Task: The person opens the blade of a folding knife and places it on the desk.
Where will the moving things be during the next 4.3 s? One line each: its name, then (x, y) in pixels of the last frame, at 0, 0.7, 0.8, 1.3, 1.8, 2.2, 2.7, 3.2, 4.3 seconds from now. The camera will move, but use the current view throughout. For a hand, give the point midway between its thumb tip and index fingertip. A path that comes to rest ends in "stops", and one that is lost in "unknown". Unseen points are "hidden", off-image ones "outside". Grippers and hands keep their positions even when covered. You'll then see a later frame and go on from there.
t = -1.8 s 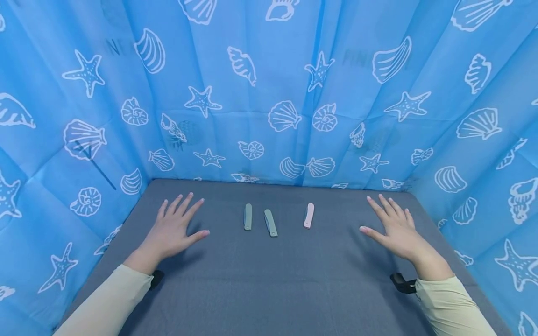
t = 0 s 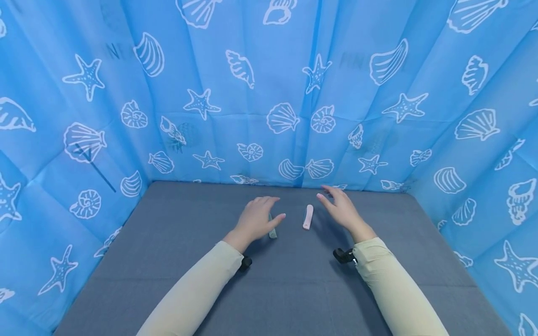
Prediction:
pink folding knife: (308, 217) (308, 217) (308, 217) (308, 217) (306, 215) (306, 219) (306, 227) (309, 232) (306, 232)
left hand: (287, 207) (306, 214) (307, 215) (311, 221) (312, 224) (310, 224) (311, 228) (312, 230) (297, 221)
right hand: (325, 190) (316, 198) (317, 199) (315, 205) (312, 206) (312, 205) (310, 211) (312, 216) (324, 215)

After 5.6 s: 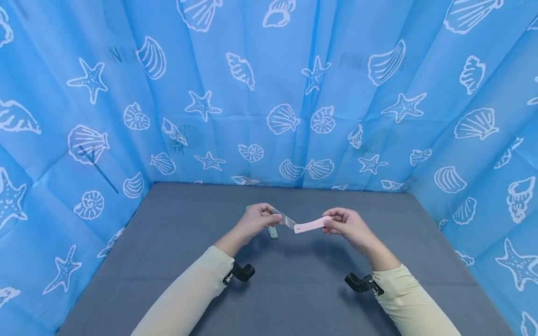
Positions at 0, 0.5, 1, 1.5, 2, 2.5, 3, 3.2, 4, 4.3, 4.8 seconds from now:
pink folding knife: (303, 227) (304, 231) (304, 223) (302, 206) (303, 210) (306, 217) (306, 220) (308, 222) (322, 241) (324, 246) (323, 248)
left hand: (285, 217) (283, 221) (282, 217) (281, 207) (282, 210) (282, 216) (284, 220) (285, 223) (277, 221) stops
right hand: (328, 220) (328, 222) (329, 213) (332, 204) (332, 207) (335, 217) (337, 221) (340, 223) (351, 241) (351, 247) (351, 249)

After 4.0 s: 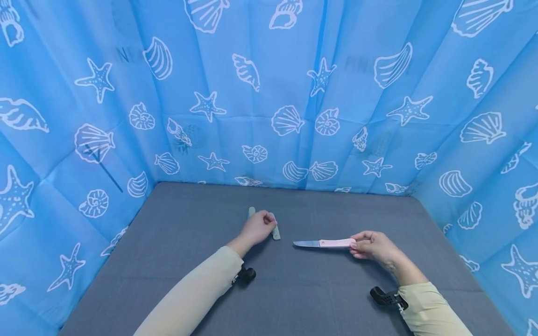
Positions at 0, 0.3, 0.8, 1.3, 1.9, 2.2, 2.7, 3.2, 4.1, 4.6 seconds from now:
green folding knife: (275, 229) (275, 229) (275, 229) (275, 229) (277, 228) (282, 227) (293, 226) (295, 233) (290, 238) (288, 239)
left hand: (280, 222) (278, 219) (277, 219) (279, 222) (284, 223) (290, 220) (300, 219) (303, 223) (294, 234) (293, 232)
right hand: (354, 244) (355, 250) (354, 252) (356, 250) (348, 233) (332, 226) (313, 215) (306, 216) (298, 221) (299, 222)

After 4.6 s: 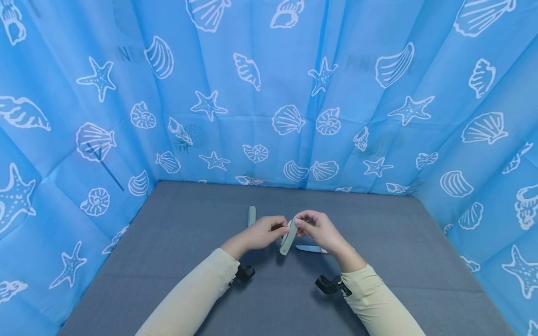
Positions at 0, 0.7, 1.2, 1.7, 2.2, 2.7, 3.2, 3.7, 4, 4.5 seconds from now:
green folding knife: (288, 238) (286, 228) (285, 216) (286, 228) (285, 229) (284, 208) (282, 201) (281, 206) (281, 212) (282, 224)
left hand: (293, 232) (278, 215) (270, 209) (270, 223) (268, 223) (266, 206) (264, 202) (263, 207) (263, 212) (266, 225)
right hand: (299, 222) (309, 211) (314, 206) (309, 212) (309, 219) (312, 203) (311, 199) (312, 206) (312, 213) (313, 225)

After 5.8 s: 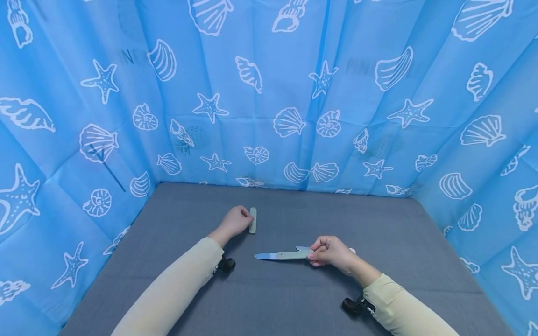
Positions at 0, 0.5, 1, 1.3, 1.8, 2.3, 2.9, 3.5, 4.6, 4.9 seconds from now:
green folding knife: (253, 220) (253, 220) (254, 220) (254, 221) (255, 221) (266, 221) (275, 220) (281, 226) (273, 233) (274, 225)
left hand: (256, 218) (257, 219) (258, 222) (257, 223) (259, 222) (270, 221) (283, 220) (287, 225) (275, 225) (267, 217)
right hand: (314, 255) (315, 259) (317, 262) (318, 262) (319, 247) (302, 225) (291, 207) (288, 211) (289, 211) (299, 206)

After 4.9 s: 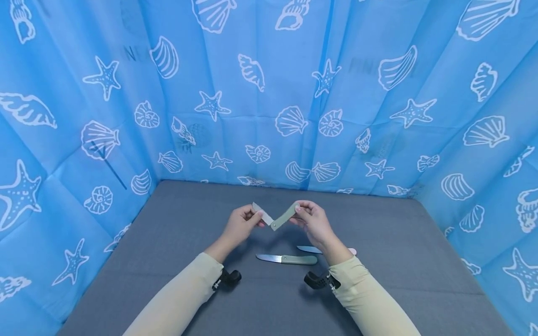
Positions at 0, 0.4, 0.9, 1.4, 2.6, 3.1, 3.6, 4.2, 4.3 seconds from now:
green folding knife: (278, 223) (280, 218) (281, 223) (281, 234) (274, 215) (264, 224) (258, 233) (253, 244) (253, 244)
left hand: (268, 216) (265, 214) (262, 218) (260, 229) (253, 217) (244, 224) (237, 230) (232, 243) (232, 245)
right hand: (300, 205) (306, 205) (306, 210) (305, 221) (302, 213) (292, 226) (286, 235) (281, 244) (280, 244)

